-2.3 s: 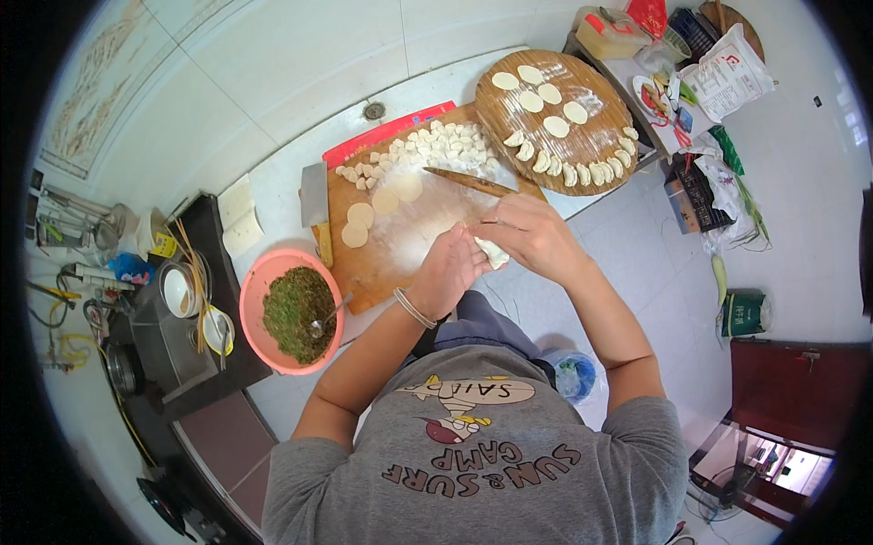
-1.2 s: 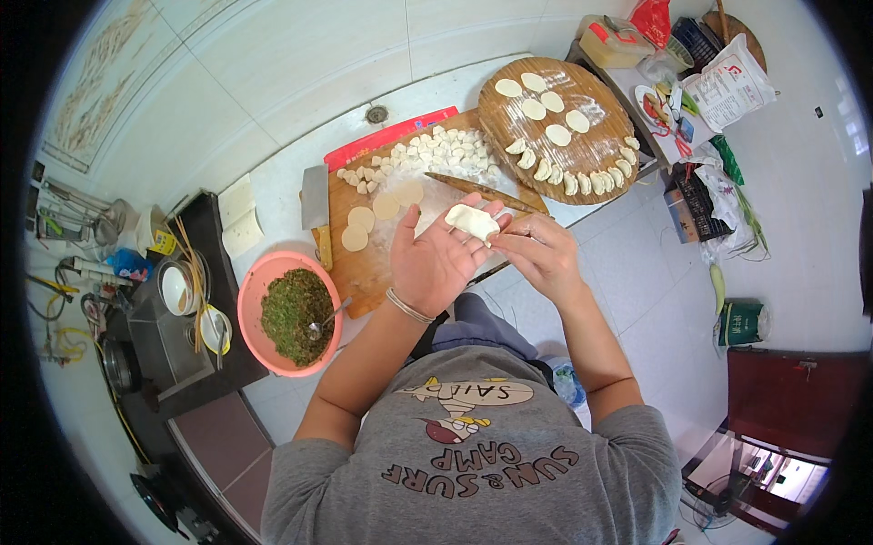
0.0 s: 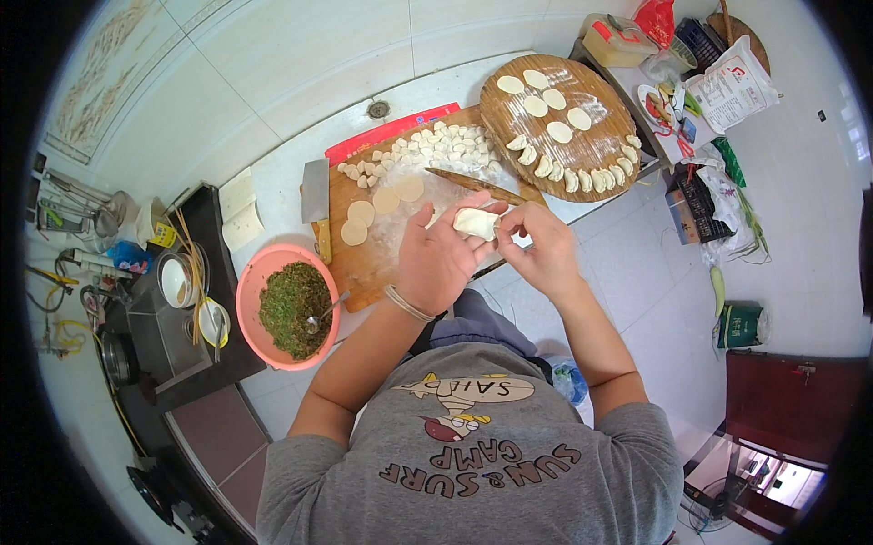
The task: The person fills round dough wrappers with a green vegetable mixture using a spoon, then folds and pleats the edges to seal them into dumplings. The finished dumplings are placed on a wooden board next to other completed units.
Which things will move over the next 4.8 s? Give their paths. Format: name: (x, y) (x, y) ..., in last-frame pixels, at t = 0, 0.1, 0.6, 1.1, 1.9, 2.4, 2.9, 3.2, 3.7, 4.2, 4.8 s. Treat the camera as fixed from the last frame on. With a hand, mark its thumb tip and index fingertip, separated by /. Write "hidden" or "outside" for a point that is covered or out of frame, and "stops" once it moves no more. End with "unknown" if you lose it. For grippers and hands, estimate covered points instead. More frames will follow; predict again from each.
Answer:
pleated white dumpling: (476, 223) (480, 224) (482, 227) (481, 228) (483, 231) (480, 238) (484, 252) (486, 253) (493, 262) (502, 263) (511, 246)
left hand: (424, 198)/(489, 194) (432, 198)/(493, 196) (438, 196)/(495, 200) (445, 197)/(496, 201) (452, 197)/(500, 206) (463, 201)/(501, 209) (471, 207)/(510, 226) (476, 209)/(511, 227) (480, 212)/(520, 244) (482, 202)/(528, 245) (495, 199)/(532, 237)
right hand: (503, 235)/(508, 229) (498, 231)/(507, 225) (514, 238)/(511, 233) (518, 230)/(514, 221) (516, 228)/(508, 225) (505, 239)/(502, 231) (506, 244)/(503, 234) (508, 247)/(508, 234) (516, 253)/(512, 246) (526, 249)/(508, 238) (522, 236)/(516, 226)

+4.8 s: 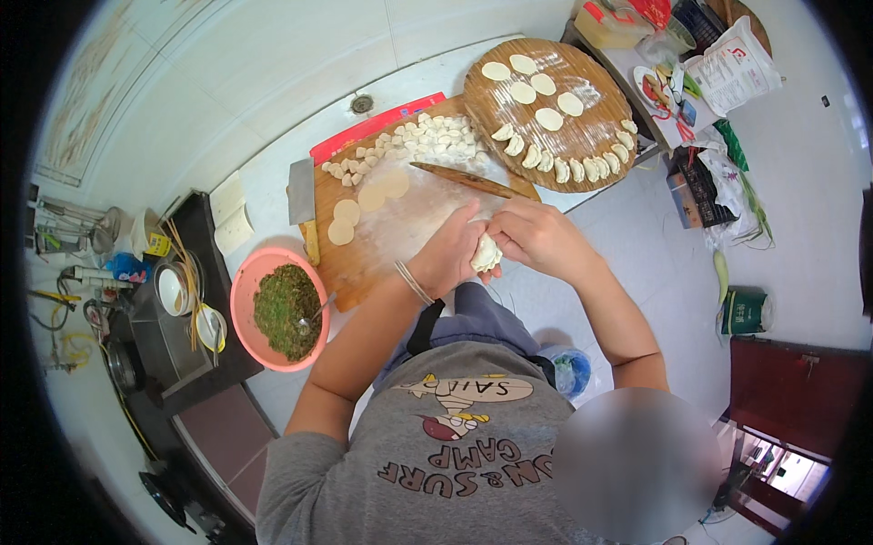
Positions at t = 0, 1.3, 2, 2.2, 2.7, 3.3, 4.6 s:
pleated white dumpling: (486, 252) (494, 118) stops
round dough wrapper / dumpling: (548, 119) (544, 122) (541, 122) (509, 154) (333, 301) (267, 364) (272, 350)
left hand: (471, 199)/(514, 238) (492, 115)/(484, 118) (531, 130)/(520, 112) (510, 150)/(509, 130) (329, 289)/(344, 281) (265, 355)/(276, 346) (259, 338)/(276, 329)
right hand: (501, 238)/(494, 228) (552, 120)/(557, 120) (546, 122)/(543, 118) (514, 147)/(508, 144) (380, 246)/(380, 250) (314, 309)/(317, 306) (314, 302)/(311, 308)

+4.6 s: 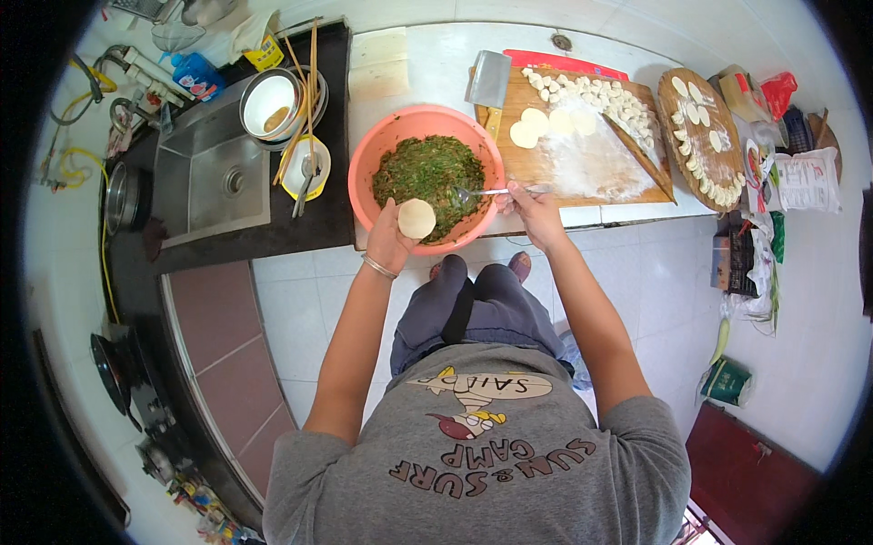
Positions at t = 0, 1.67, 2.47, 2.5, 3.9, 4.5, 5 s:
round dough wrapper / dumpling: (416, 218) (438, 199) (446, 201) (446, 201) (454, 194) (552, 191) (581, 196)
metal spoon: (496, 192) (513, 190) (507, 185) (507, 186) (477, 212) hidden hidden
left hand: (390, 200)/(416, 198) (406, 177)/(445, 177) (412, 178)/(453, 178) (411, 177)/(453, 177) (413, 172)/(461, 171) (516, 156)/(560, 166) (567, 177)/(586, 177)
right hand: (512, 183)/(497, 188) (542, 191)/(528, 188) (527, 184)/(515, 186) (529, 182)/(517, 184) (510, 212)/(507, 215) (565, 224)/(566, 214) (596, 218)/(601, 212)

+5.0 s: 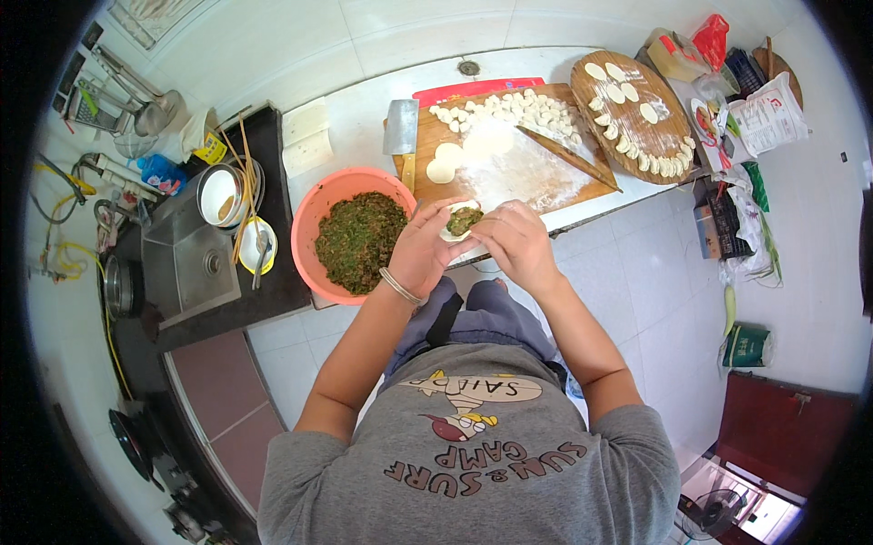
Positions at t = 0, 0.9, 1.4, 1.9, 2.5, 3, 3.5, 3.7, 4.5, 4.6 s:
left hand: (443, 207)/(467, 201) (432, 205)/(458, 205) (435, 208)/(460, 208) (417, 200)/(451, 200) (423, 204)/(457, 208) (431, 206)/(461, 209) unknown
right hand: (481, 238)/(481, 231) (467, 226)/(469, 222) (473, 219)/(477, 207) (489, 223)/(492, 207) (488, 221)/(491, 211) (483, 227)/(490, 220) (487, 227)/(489, 218) (487, 226)/(488, 219) (492, 216)/(488, 208) (486, 218)/(484, 211)

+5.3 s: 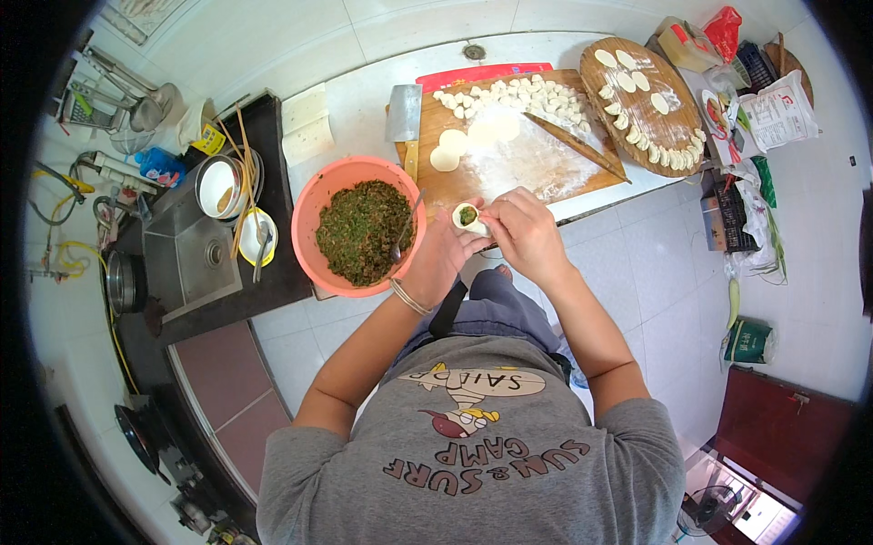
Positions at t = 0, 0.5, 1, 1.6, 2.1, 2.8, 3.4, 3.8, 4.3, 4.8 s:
round dough wrapper / dumpling: (469, 218) (472, 221) (479, 228) (475, 226) (479, 233) (489, 244) (488, 231) (484, 209) stops
left hand: (439, 203)/(474, 198) (449, 204)/(485, 200) (452, 206)/(489, 206) (445, 198)/(489, 201) (450, 201)/(492, 209) (444, 197)/(498, 214) (441, 191)/(500, 201) (433, 183)/(494, 187) stops
right hand: (485, 222)/(485, 211) (486, 225)/(486, 217) (487, 223)/(483, 212) (484, 233)/(485, 219) (484, 230)/(484, 221) (491, 242)/(475, 224) (495, 216)/(489, 204) (510, 227)/(518, 226) (512, 224)/(518, 221) (522, 237)/(513, 226)

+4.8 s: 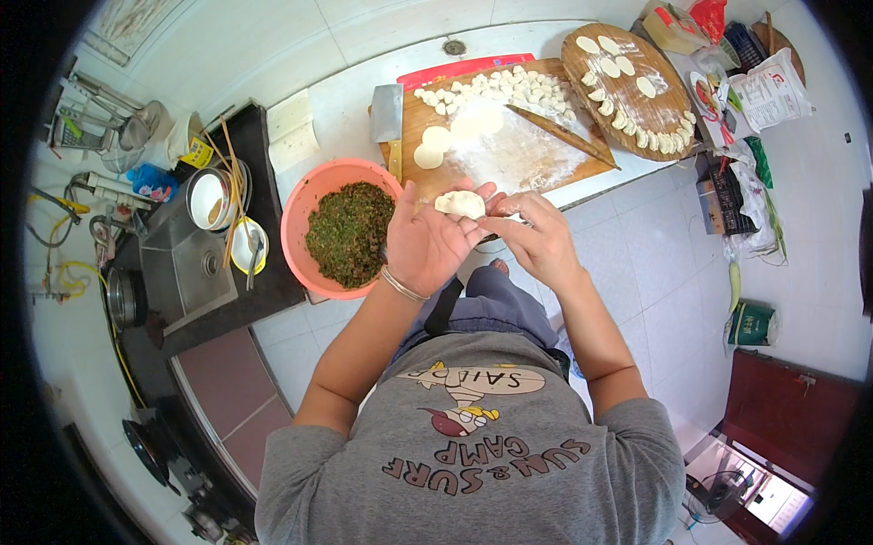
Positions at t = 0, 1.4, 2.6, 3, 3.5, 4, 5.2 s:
round dough wrapper / dumpling: (460, 204) (483, 209) (498, 212) (493, 215) (499, 223) (500, 227) (503, 254)
left hand: (411, 181)/(471, 180) (440, 181)/(496, 190) (466, 178)/(513, 190) (465, 178)/(512, 195) (480, 185)/(519, 201) (478, 183)/(524, 211) (497, 194)/(533, 246)
right hand: (501, 231)/(490, 220) (514, 220)/(514, 211) (524, 215)/(520, 208) (527, 210)/(522, 203) (515, 223)/(514, 213) (526, 220)/(521, 214) (532, 241)/(523, 226)

